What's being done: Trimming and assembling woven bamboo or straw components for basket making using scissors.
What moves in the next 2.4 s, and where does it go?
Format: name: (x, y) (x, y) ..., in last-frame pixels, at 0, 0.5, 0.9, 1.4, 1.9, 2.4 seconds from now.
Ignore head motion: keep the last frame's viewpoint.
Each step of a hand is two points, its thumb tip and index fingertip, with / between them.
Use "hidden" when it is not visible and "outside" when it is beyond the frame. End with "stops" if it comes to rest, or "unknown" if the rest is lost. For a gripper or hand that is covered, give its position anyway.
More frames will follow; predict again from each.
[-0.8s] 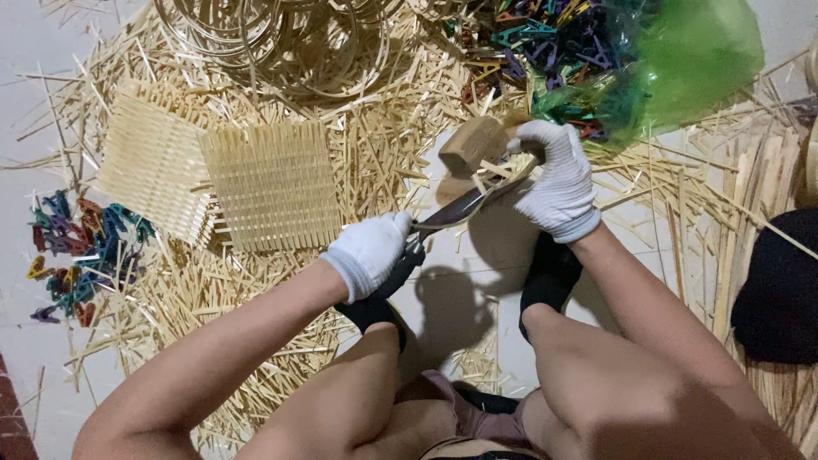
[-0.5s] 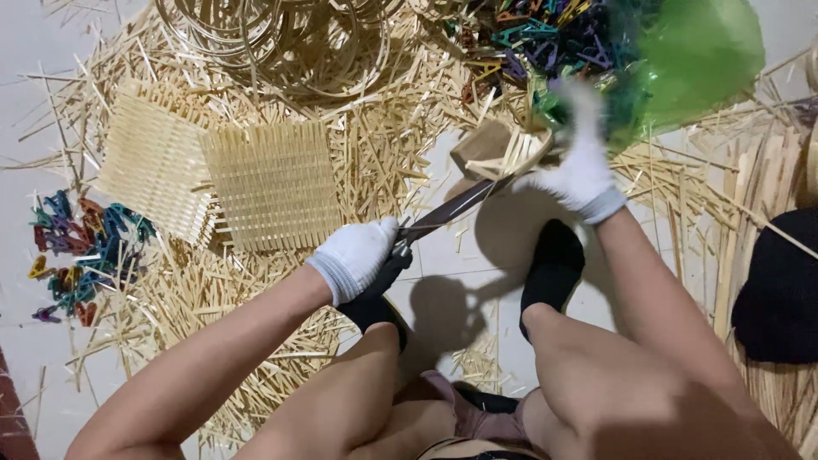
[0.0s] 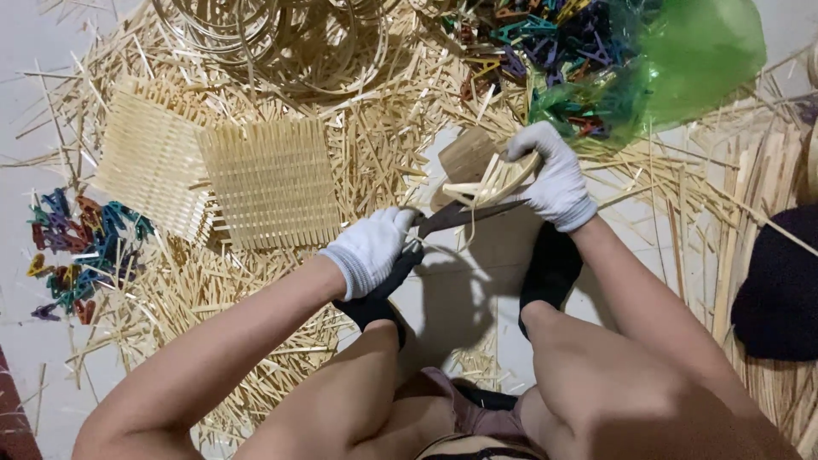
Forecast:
round woven bamboo basket piece: (496, 180) (499, 181) (528, 147) (512, 177) (522, 168) (524, 165)
left hand: (412, 249)/(409, 216) (402, 241)/(405, 216) (407, 251)/(388, 237) (414, 254)/(413, 218) (411, 253)/(394, 238) (406, 255)/(388, 236)
right hand: (489, 187)/(517, 159) (491, 188)/(533, 130) (497, 182)/(576, 84) (501, 185)/(522, 150) (501, 176)/(540, 141) (519, 179)/(538, 127)

